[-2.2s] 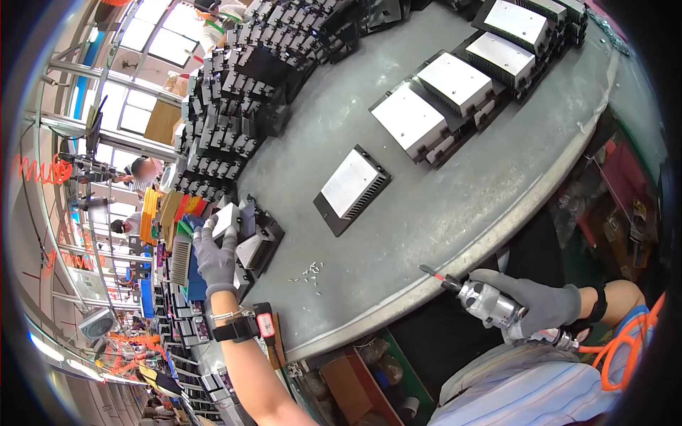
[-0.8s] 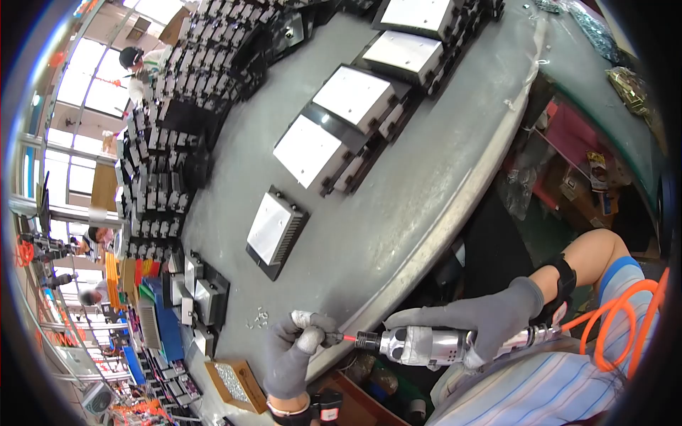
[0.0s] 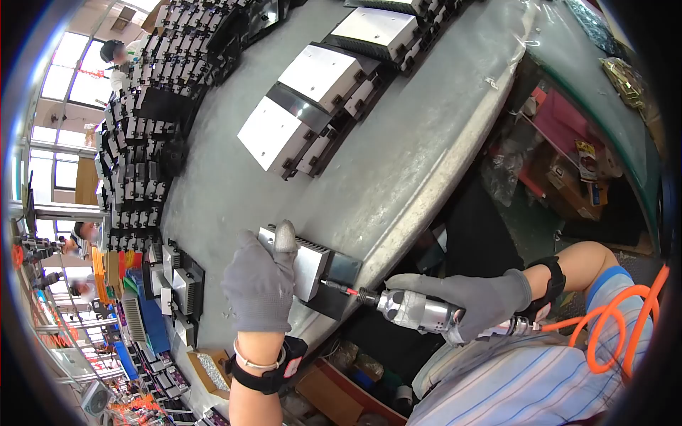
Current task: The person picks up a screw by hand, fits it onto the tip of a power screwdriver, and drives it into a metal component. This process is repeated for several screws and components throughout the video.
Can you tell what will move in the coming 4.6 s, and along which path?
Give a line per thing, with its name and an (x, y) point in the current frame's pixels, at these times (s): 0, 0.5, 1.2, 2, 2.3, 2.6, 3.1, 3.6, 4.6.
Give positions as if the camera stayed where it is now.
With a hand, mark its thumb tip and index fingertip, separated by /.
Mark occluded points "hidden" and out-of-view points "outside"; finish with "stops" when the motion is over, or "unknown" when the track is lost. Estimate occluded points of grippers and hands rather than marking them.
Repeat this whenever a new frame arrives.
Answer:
silver pneumatic screwdriver: (418, 311) (412, 312) (410, 310) (478, 252) (495, 180) (484, 194) (462, 263) (414, 334) (404, 343)
silver heat sink on black plate: (298, 266) (302, 265) (301, 261) (164, 211) stops
silver heat sink on black plate: (319, 75) (319, 75) (319, 75) (328, 75) (323, 104) (314, 131) (307, 146) stops
silver heat sink on black plate: hidden hidden hidden (365, 86) (364, 88) (346, 91) stops
left hand: (289, 228)/(256, 249) (291, 229)/(259, 246) (290, 228)/(258, 246) (349, 113)/(304, 40) (343, 145)/(294, 61) (331, 175)/(281, 99) (313, 189)/(259, 118) (238, 316)/(231, 310) (271, 310)/(283, 298)
right hand: (455, 337)/(392, 286) (444, 341)/(385, 289) (441, 341)/(382, 286) (506, 289)/(453, 219) (528, 217)/(464, 152) (521, 231)/(458, 167) (496, 302)/(432, 226) (449, 357)/(387, 304) (446, 371)/(381, 310)

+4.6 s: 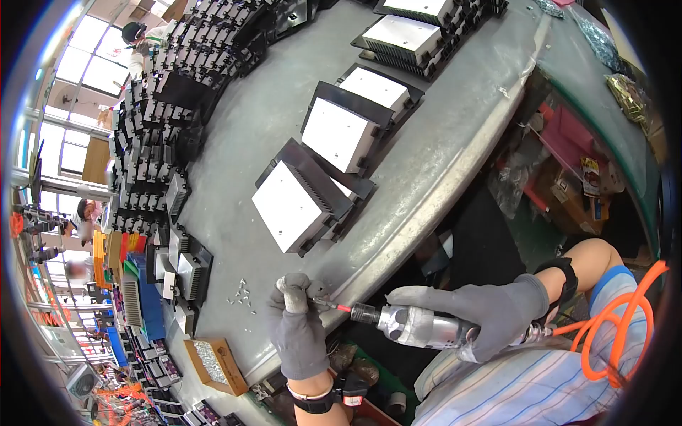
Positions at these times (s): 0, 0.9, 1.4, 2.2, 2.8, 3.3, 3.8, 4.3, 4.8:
silver pneumatic screwdriver: (421, 327) (419, 328) (421, 320) (448, 260) (441, 261) (438, 296) (412, 323) (399, 339) (390, 344)
silver heat sink on black plate: (288, 207) (288, 207) (288, 207) (299, 207) (302, 207) (280, 283) (281, 245) stops
small silver screw: (313, 299) (313, 303) (314, 302) (346, 208) hidden hidden hidden hidden hidden
left hand: (290, 289)/(300, 280) (279, 302)/(306, 291) (281, 306)/(313, 289) (347, 237)/(305, 174) (329, 237)/(310, 176) (312, 303)/(265, 252) (250, 316)/(242, 314) (287, 323)/(284, 311) (276, 318)/(301, 316)
right hand: (461, 355)/(398, 295) (466, 355)/(392, 297) (478, 339)/(383, 307) (483, 294)/(416, 233) (480, 291)/(408, 238) (474, 330)/(406, 267) (445, 350)/(384, 295) (439, 364)/(375, 310) (437, 368)/(367, 315)

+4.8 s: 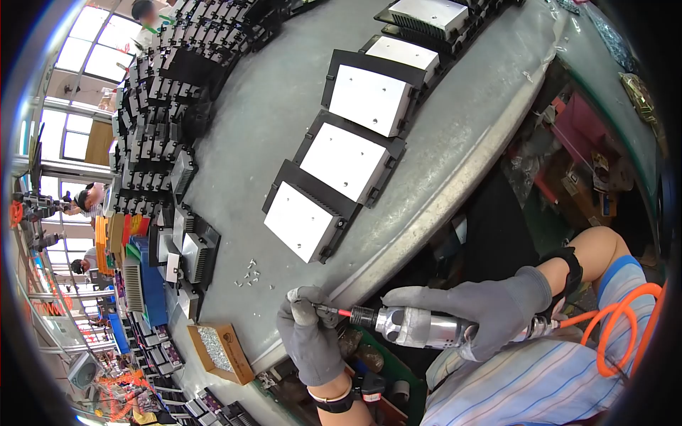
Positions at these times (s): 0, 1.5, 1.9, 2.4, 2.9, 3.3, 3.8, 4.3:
silver pneumatic screwdriver: (419, 328) (418, 296) (416, 297) (450, 306) (438, 313) (441, 310) (424, 326) (417, 334)
silver heat sink on black plate: (299, 222) (301, 226) (305, 227) (298, 253) (302, 236) stops
small silver screw: (317, 306) (328, 254) hidden hidden hidden hidden hidden hidden
left hand: (294, 301)/(320, 299) (294, 257)/(310, 197) (302, 259)/(309, 199) (269, 226)/(245, 227) (266, 277)/(258, 273) (244, 293)/(238, 285) (261, 301)/(263, 293) (301, 311)/(302, 304)
right hand: (468, 353)/(392, 296) (451, 323)/(390, 272) (453, 330)/(388, 275) (481, 341)/(419, 267) (472, 342)/(412, 280) (467, 338)/(412, 279) (465, 350)/(398, 292) (461, 362)/(390, 300)

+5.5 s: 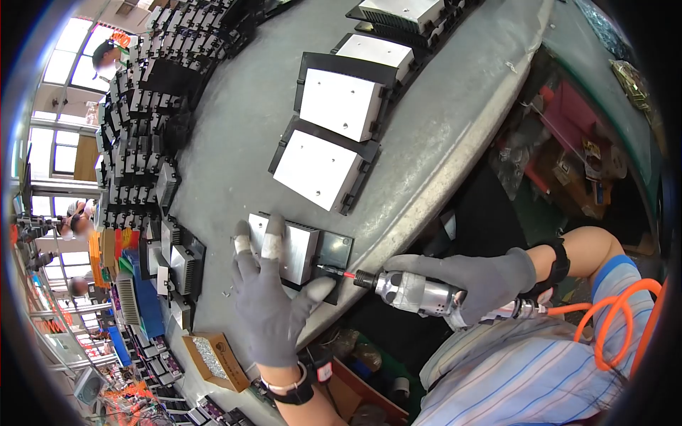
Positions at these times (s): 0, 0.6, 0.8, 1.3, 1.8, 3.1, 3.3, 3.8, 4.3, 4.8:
silver pneumatic screwdriver: (418, 294) (413, 291) (413, 291) (413, 291) (412, 292) (438, 319) (428, 331) (413, 342) (407, 344) (424, 352)
silver heat sink on black plate: (281, 248) (282, 250) (282, 250) (281, 250) (282, 251) (181, 172) stops
silver heat sink on black plate: (317, 169) (317, 169) (317, 169) (317, 169) (317, 169) (299, 237) stops
small silver screw: hidden hidden hidden hidden hidden hidden hidden hidden (299, 327) (320, 286)
left hand: (339, 283)/(275, 227) (338, 275)/(278, 220) (338, 277)/(283, 217) (335, 276)/(284, 217) (339, 277)/(286, 218) (310, 269)/(251, 240) (236, 310)/(227, 306) (259, 315)/(248, 305) (278, 336)/(303, 320) (315, 348)/(321, 334)
right hand: (454, 322)/(385, 265) (452, 319)/(385, 266) (448, 318)/(385, 262) (449, 315)/(385, 264) (451, 319)/(384, 271) (473, 342)/(410, 294) (464, 355)/(403, 305) (452, 368)/(386, 311) (457, 367)/(379, 316) (471, 373)/(383, 329)

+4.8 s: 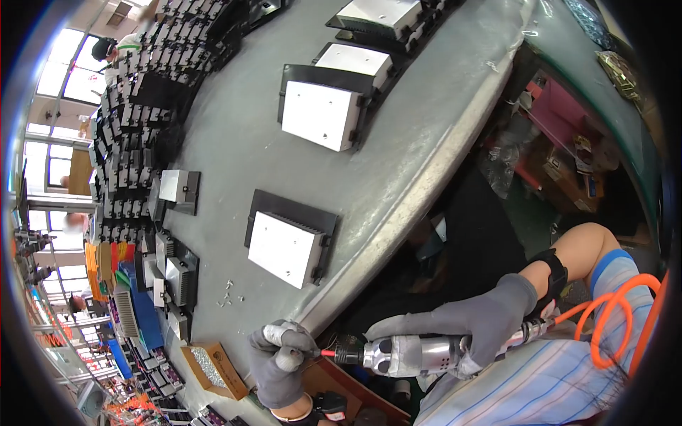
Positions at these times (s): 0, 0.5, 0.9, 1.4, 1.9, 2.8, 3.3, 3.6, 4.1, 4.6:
silver pneumatic screwdriver: (411, 356) (430, 278) (430, 273) (425, 273) (435, 299) (402, 339) (402, 337) (412, 339) (431, 302) (428, 301)
small silver screw: (306, 293) (326, 247) (328, 239) hidden hidden hidden hidden hidden hidden hidden
small silver screw: hidden hidden hidden hidden hidden hidden (297, 320) (308, 303) (327, 273) (325, 268)
left hand: (303, 354)/(310, 340) (348, 289)/(283, 218) (350, 284)/(296, 215) (344, 279)/(299, 216) (222, 310)/(213, 301) (252, 320)/(249, 314) (278, 328)/(295, 314) (304, 332)/(301, 322) (327, 287)/(294, 221) (311, 276)/(308, 215)
right hand: (460, 375)/(370, 334) (471, 304)/(397, 251) (471, 302)/(397, 246) (466, 308)/(391, 249) (471, 327)/(406, 267) (445, 369)/(372, 308) (446, 360)/(368, 306) (455, 358)/(372, 311) (472, 325)/(401, 274) (465, 326)/(398, 276)

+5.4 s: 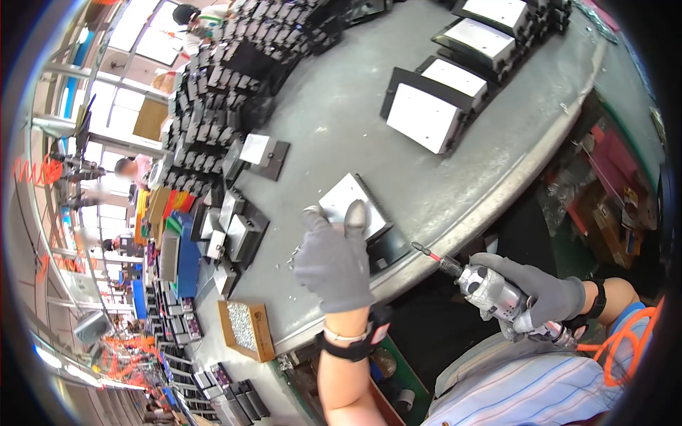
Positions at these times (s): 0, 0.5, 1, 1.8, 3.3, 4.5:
silver pneumatic screwdriver: (494, 294) (474, 311) (473, 321) (461, 326) (478, 282) (507, 273)
silver heat sink on black plate: (352, 210) (360, 211) (360, 211) (360, 211) (380, 216) (344, 108)
small silver screw: hidden hidden hidden (376, 291) (405, 236) hidden
left hand: (354, 211)/(315, 212) (279, 266)/(272, 261) (270, 269)/(262, 265) (371, 293)/(357, 269) (419, 255)/(369, 189) (431, 157)/(390, 65)
right hand: (514, 330)/(473, 263) (498, 339)/(456, 281) (498, 347)/(455, 288) (491, 355)/(440, 295) (504, 313)/(456, 256) (533, 308)/(490, 249)

